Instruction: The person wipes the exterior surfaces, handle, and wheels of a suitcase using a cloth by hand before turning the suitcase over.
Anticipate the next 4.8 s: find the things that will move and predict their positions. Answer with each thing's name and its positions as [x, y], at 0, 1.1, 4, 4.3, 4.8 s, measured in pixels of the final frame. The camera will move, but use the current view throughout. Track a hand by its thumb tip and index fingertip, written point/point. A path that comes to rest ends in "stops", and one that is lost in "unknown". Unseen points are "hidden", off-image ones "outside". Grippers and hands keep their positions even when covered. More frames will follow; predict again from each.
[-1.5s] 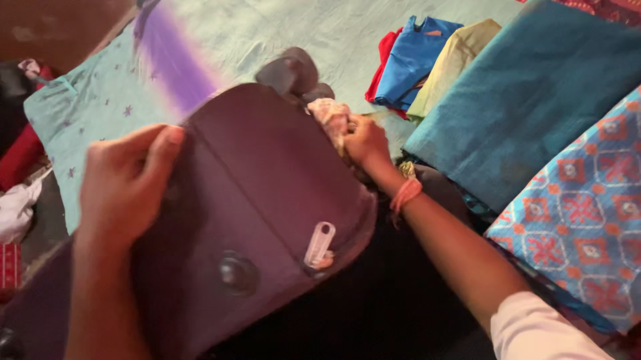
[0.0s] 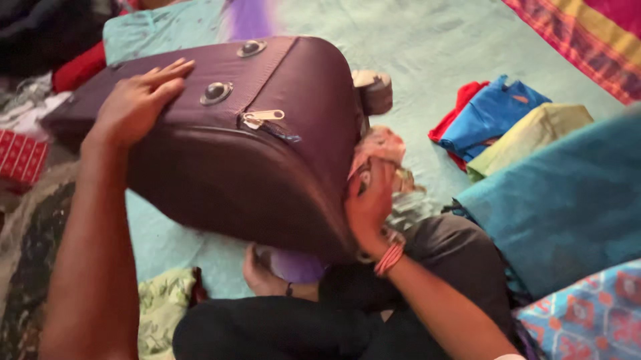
purple wheeled suitcase: [230, 145] hidden [256, 141] [246, 137] [216, 134]
white and green floral wiping cloth: [383, 160] [191, 137] [330, 255] [333, 253] [351, 195]
right hand: [357, 174]/[370, 156] [196, 143]/[193, 112] [279, 269]/[298, 257] [292, 265]/[314, 256] [340, 201]/[347, 198]

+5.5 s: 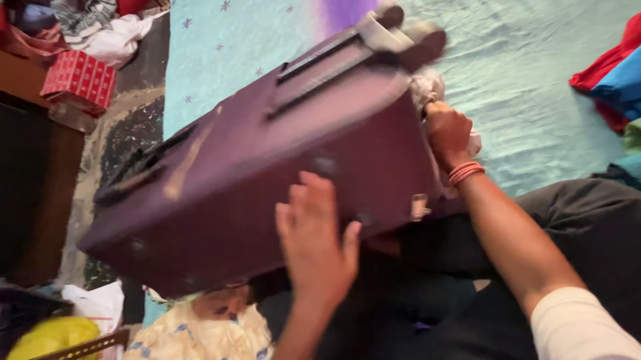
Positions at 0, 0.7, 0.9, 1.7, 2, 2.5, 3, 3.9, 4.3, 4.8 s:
purple wheeled suitcase: [265, 165] [274, 158] [271, 158] [337, 123] [320, 113] [321, 120] [313, 122] [290, 132] stops
white and green floral wiping cloth: [433, 98] [509, 37] [470, 67] [551, 17] [595, 42] [462, 131] [251, 272] [307, 132] stops
left hand: [353, 229]/[318, 189] [114, 273]/[113, 264] [106, 247]/[127, 236] [185, 228]/[185, 215] [180, 239]/[174, 214] [179, 245]/[171, 219] [183, 244]/[171, 221] [218, 243]/[204, 229] [239, 241]/[229, 233] [237, 236]/[232, 226]
right hand: [428, 113]/[430, 117] outside [467, 28]/[479, 21] [532, 24]/[527, 26] [553, 30]/[575, 26] unknown

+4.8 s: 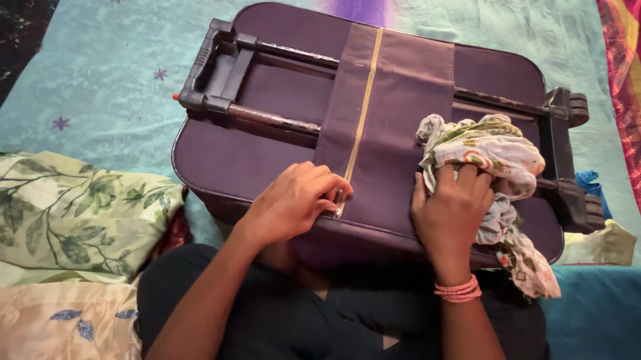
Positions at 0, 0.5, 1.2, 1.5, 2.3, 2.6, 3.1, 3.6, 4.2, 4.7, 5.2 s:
left hand: [339, 210]/[345, 197] [351, 157]/[345, 154] [353, 126]/[351, 123] [350, 150]/[347, 151] [350, 132]/[350, 133] [349, 141]/[341, 140] [342, 193]/[344, 192] [340, 185]/[331, 169] [349, 150]/[315, 108] [343, 147]/[321, 112] [342, 159]/[337, 117]

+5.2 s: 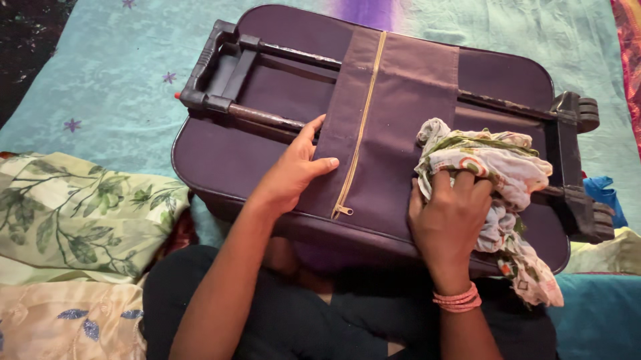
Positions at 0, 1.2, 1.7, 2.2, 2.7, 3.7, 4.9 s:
purple wheeled suitcase: [379, 138] [372, 135] [371, 128] [374, 136] [363, 140] [350, 145] [351, 146]
white and green floral wiping cloth: [486, 172] [385, 100] [419, 58] [435, 72] [491, 147] [457, 193] [498, 217]
left hand: [336, 162]/[333, 119] [287, 120]/[337, 139] [299, 121]/[340, 134] [321, 136]/[332, 157] [330, 153]/[344, 155] [328, 155]/[335, 149] [323, 153]/[333, 145]
right hand: [415, 187]/[436, 175] [343, 145]/[349, 136] [405, 33]/[410, 22] [386, 60]/[379, 58] [419, 151]/[432, 137] [437, 220]/[447, 202] [494, 248]/[493, 225]

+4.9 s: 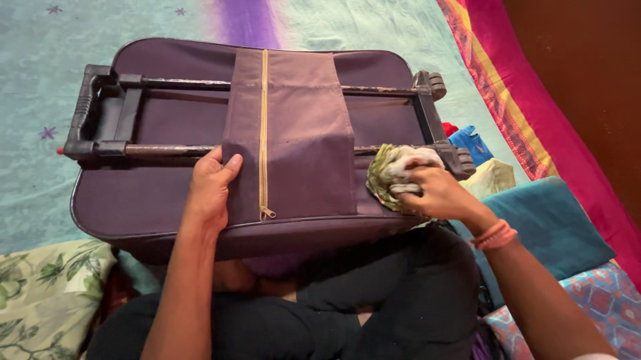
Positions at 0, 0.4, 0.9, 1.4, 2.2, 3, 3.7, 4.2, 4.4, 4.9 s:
purple wheeled suitcase: [265, 145] [267, 144] [259, 140] [269, 142] [265, 133] [267, 135] [262, 135] [267, 139] [262, 132] [266, 132]
white and green floral wiping cloth: [399, 172] [389, 165] [439, 164] [345, 170] [77, 168] [153, 160] [158, 132] [202, 129] [174, 98] [197, 99]
left hand: [241, 156]/[248, 147] [241, 160]/[248, 149] [247, 160]/[251, 149] [242, 157]/[212, 142] outside [82, 172]/[51, 158] [90, 167]/[55, 153] [93, 165]/[58, 153] [88, 166]/[55, 154] [207, 144]/[210, 134]
right hand: [403, 197]/[397, 180] [352, 203]/[351, 196] [416, 192]/[426, 161] [336, 201]/[334, 177] [68, 223]/[40, 213] [155, 207]/[137, 197] [160, 126]/[155, 115] [224, 116]/[232, 113] [180, 126]/[165, 110] [327, 119]/[322, 110]

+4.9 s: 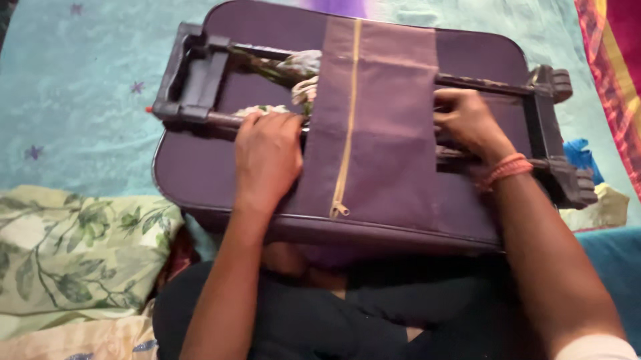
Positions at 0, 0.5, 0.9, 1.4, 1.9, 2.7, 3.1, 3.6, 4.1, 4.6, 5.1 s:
purple wheeled suitcase: [361, 125] [363, 144] [360, 143] [370, 143] [364, 145] [362, 146] [358, 145] [354, 148] [348, 144] [344, 145] [355, 141]
white and green floral wiping cloth: [295, 80] [289, 83] [293, 88] [468, 124] [573, 82] [474, 104] [468, 98] [482, 102] [485, 131] [531, 87] [435, 72]
left hand: [297, 131]/[302, 120] [313, 132]/[322, 119] [310, 136]/[321, 117] [313, 106]/[309, 107] [306, 101]/[306, 101] [306, 109]/[310, 104] [308, 110]/[306, 107] [294, 105]/[295, 105] [290, 105]/[290, 106] [288, 103]/[290, 105] [294, 101]/[294, 102]
right hand: [425, 115]/[420, 105] [406, 146]/[400, 115] [397, 142]/[391, 132] [515, 117]/[518, 116] outside [430, 116]/[436, 116] [418, 120]/[423, 124] [445, 131]/[455, 123] [461, 151]/[459, 155] [619, 17]/[631, 12] [419, 89]/[419, 58]

